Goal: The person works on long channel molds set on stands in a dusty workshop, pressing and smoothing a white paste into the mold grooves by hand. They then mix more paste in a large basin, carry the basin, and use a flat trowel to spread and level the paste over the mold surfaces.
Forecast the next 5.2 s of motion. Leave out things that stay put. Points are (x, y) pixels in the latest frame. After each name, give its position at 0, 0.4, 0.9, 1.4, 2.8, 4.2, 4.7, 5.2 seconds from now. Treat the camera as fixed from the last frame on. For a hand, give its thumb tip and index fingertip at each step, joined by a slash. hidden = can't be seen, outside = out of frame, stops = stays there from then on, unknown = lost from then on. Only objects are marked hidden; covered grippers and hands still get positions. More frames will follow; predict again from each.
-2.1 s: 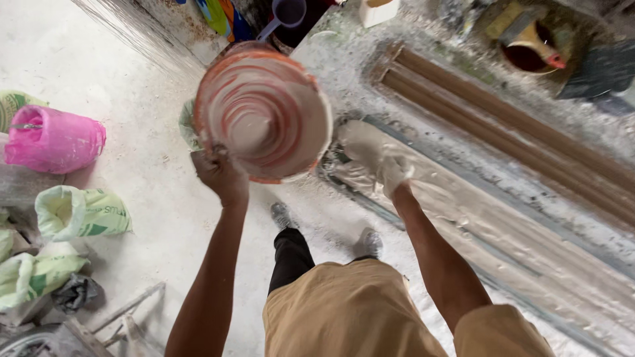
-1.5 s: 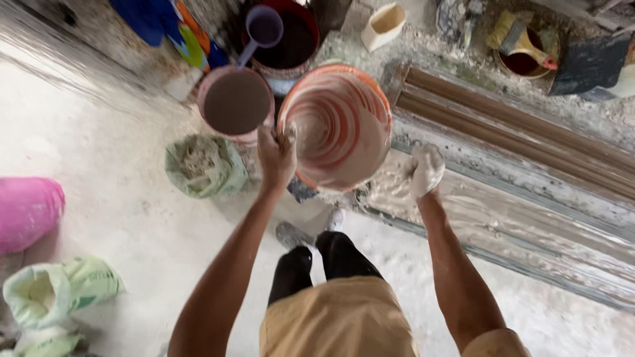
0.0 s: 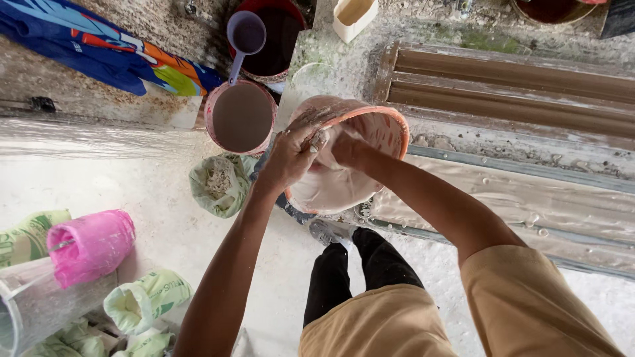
orange plastic bucket coated with paste: (342, 155) (343, 157) (353, 173) (337, 147) (344, 173) (329, 148) (335, 162) (336, 175)
left hand: (326, 136)/(328, 116) (330, 136)/(330, 124) (353, 168)/(358, 147) (292, 111)/(301, 120) (334, 158)/(339, 139) (285, 117)/(294, 112) (291, 135)/(298, 119) (310, 153)/(318, 134)
right hand: (309, 146)/(311, 135) (320, 146)/(321, 131) (331, 158)/(319, 142) (403, 190)/(394, 187) (314, 166)/(299, 157) (290, 138)/(299, 135) (280, 132)/(290, 127) (320, 173)/(325, 163)

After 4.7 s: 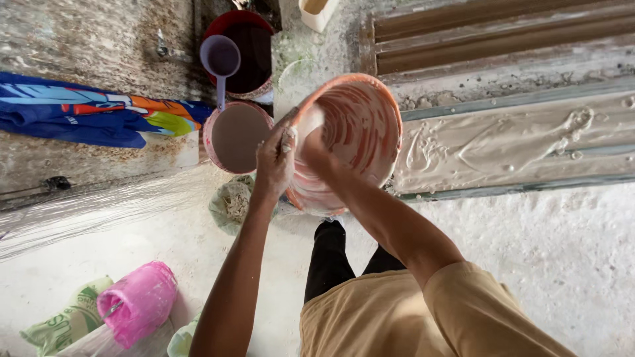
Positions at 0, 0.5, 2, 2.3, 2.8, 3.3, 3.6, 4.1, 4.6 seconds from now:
orange plastic bucket coated with paste: (342, 144) (349, 155) (366, 145) (356, 143) (357, 151) (358, 129) (348, 132) (359, 125) (304, 139)
left hand: (291, 130)/(293, 113) (316, 141)/(318, 120) (351, 125)/(351, 105) (311, 117)/(307, 100) (330, 130)/(329, 111) (319, 122)/(314, 107) (298, 123)/(293, 108) (315, 120)/(300, 106) (248, 154)/(249, 151)
right hand: (279, 133)/(286, 126) (330, 161)/(332, 151) (349, 158)/(330, 154) (462, 140)/(453, 144) (359, 126)/(353, 116) (360, 151)/(349, 161) (445, 119)/(455, 122) (408, 152)/(405, 149) (444, 95)/(447, 99)

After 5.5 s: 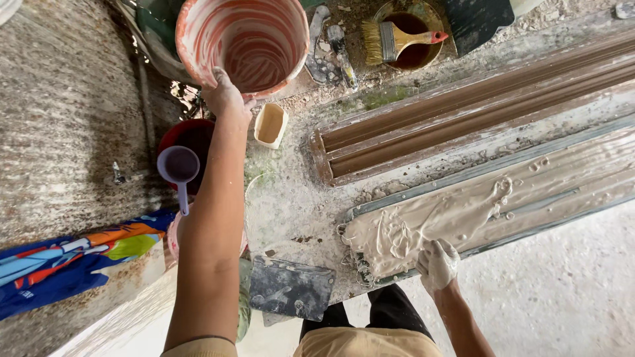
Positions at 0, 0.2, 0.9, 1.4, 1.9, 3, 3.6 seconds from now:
dark flat rectangular scraper: (291, 288) (291, 288) (286, 275) (271, 283) (305, 219) (352, 213) (342, 185)
left hand: (213, 61)/(205, 79) (226, 67)/(211, 94) (300, 299)/(293, 307) (291, 302)/(292, 308) (328, 255)/(303, 261) (366, 212)/(357, 206) (355, 206)/(348, 206)
right hand: (427, 242)/(432, 251) (421, 235)/(428, 247) (366, 227)/(359, 220) (328, 215)/(310, 211) (334, 180)/(311, 184) (367, 190)/(350, 200) (361, 161)/(352, 167)

